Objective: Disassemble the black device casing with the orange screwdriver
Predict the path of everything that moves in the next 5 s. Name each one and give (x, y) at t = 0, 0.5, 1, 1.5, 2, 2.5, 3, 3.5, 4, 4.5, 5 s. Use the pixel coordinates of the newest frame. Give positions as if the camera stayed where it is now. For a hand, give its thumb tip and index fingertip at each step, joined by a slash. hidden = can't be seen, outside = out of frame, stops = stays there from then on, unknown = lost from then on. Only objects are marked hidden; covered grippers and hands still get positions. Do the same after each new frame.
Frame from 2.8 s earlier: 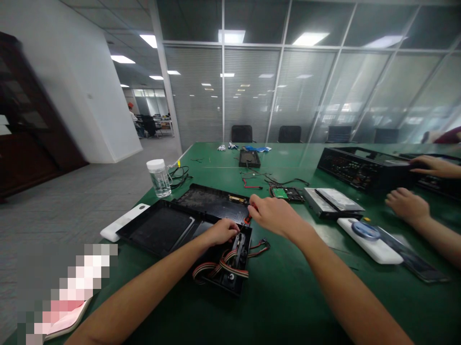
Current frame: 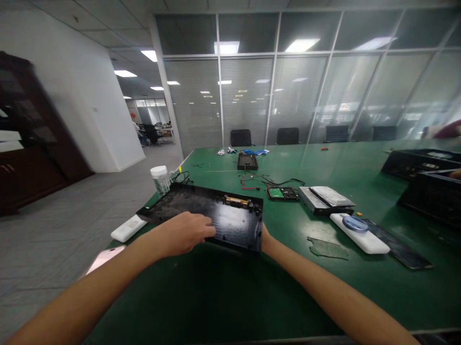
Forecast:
orange-handled screwdriver: (263, 242) (263, 213) (267, 202) (265, 202) (263, 203) (262, 201) (261, 202) (259, 219) (254, 222) (245, 220) (237, 215)
black casing with ribbon cables: (207, 223) (205, 201) stops
black cover panel with small gold board: (205, 216) (197, 240) (191, 234) stops
left hand: (203, 239)/(206, 240) (190, 263)/(194, 264) (232, 237)/(232, 234) (234, 236)/(232, 238) (229, 235)/(232, 234) (233, 233)/(231, 235) (236, 230)/(235, 233) (233, 232)/(236, 234) (233, 232)/(236, 226) (233, 232)/(235, 227) (233, 232)/(232, 229)
right hand: (241, 223)/(238, 222) (267, 217)/(267, 214) (272, 212)/(272, 204) (271, 212)/(272, 205) (268, 213)/(269, 205) (274, 200)/(270, 205) (273, 200)/(270, 205) (267, 207)/(270, 213) (261, 213)/(262, 217) (249, 209)/(256, 215) (234, 201)/(243, 202)

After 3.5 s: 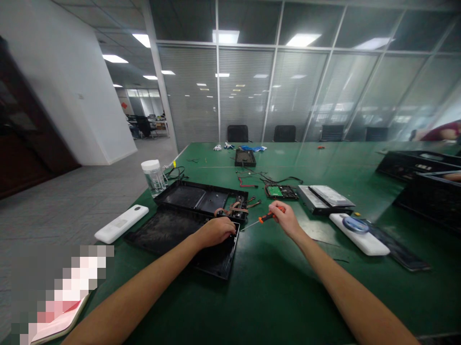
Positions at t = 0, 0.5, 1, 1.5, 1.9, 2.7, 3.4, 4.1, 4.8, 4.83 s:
orange-handled screwdriver: (260, 220) (254, 223) (246, 222) (237, 216) (238, 216) (238, 217) (238, 219) (262, 175) (233, 321) (235, 320)
black cover panel with small gold board: (184, 240) (184, 240) (184, 241) (184, 238) (183, 238) (183, 239) (184, 240) (182, 240) (199, 251) (203, 253)
left hand: (231, 233)/(235, 236) (231, 233)/(235, 228) (231, 234)/(234, 229) (231, 233)/(230, 231) (231, 233)/(230, 232) (231, 233)/(230, 232) (230, 234)/(230, 232) (232, 235)/(234, 235) (205, 212)/(209, 209) (205, 215)/(208, 211)
right hand: (269, 207)/(271, 213) (262, 214)/(263, 219) (250, 210)/(257, 216) (234, 201)/(243, 202) (237, 202)/(246, 203) (238, 204)/(244, 204) (237, 205)/(245, 207) (283, 173)/(271, 179) (244, 314)/(236, 302) (248, 315)/(240, 305)

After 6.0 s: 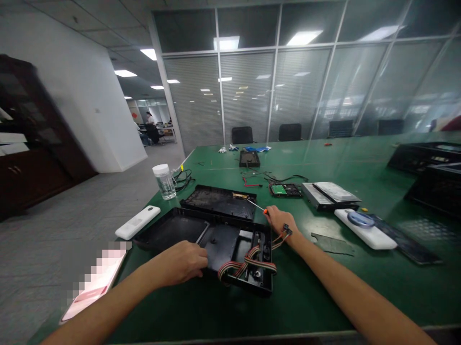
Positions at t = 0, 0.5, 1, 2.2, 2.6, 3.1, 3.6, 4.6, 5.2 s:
orange-handled screwdriver: (264, 210) (262, 212) (261, 212) (269, 197) (264, 215) (261, 217) (260, 216) (249, 210) (249, 210)
black casing with ribbon cables: (207, 244) (201, 235) stops
left hand: (204, 276)/(199, 275) (216, 230)/(214, 227) (219, 216)/(221, 217) (244, 227)/(246, 228) stops
right hand: (266, 215)/(268, 214) (262, 216)/(264, 219) (259, 217)/(260, 222) (280, 200)/(277, 198) (274, 203)/(274, 209) (270, 206)/(271, 211) (269, 206)/(270, 212) (248, 197)/(254, 198) (247, 198)/(257, 203)

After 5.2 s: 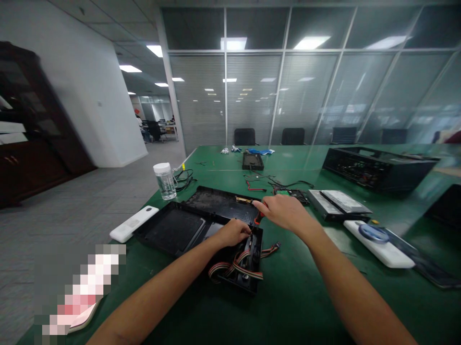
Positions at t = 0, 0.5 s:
orange-handled screwdriver: (258, 218) (276, 194)
right hand: (256, 204)/(265, 210) (296, 201)/(286, 201)

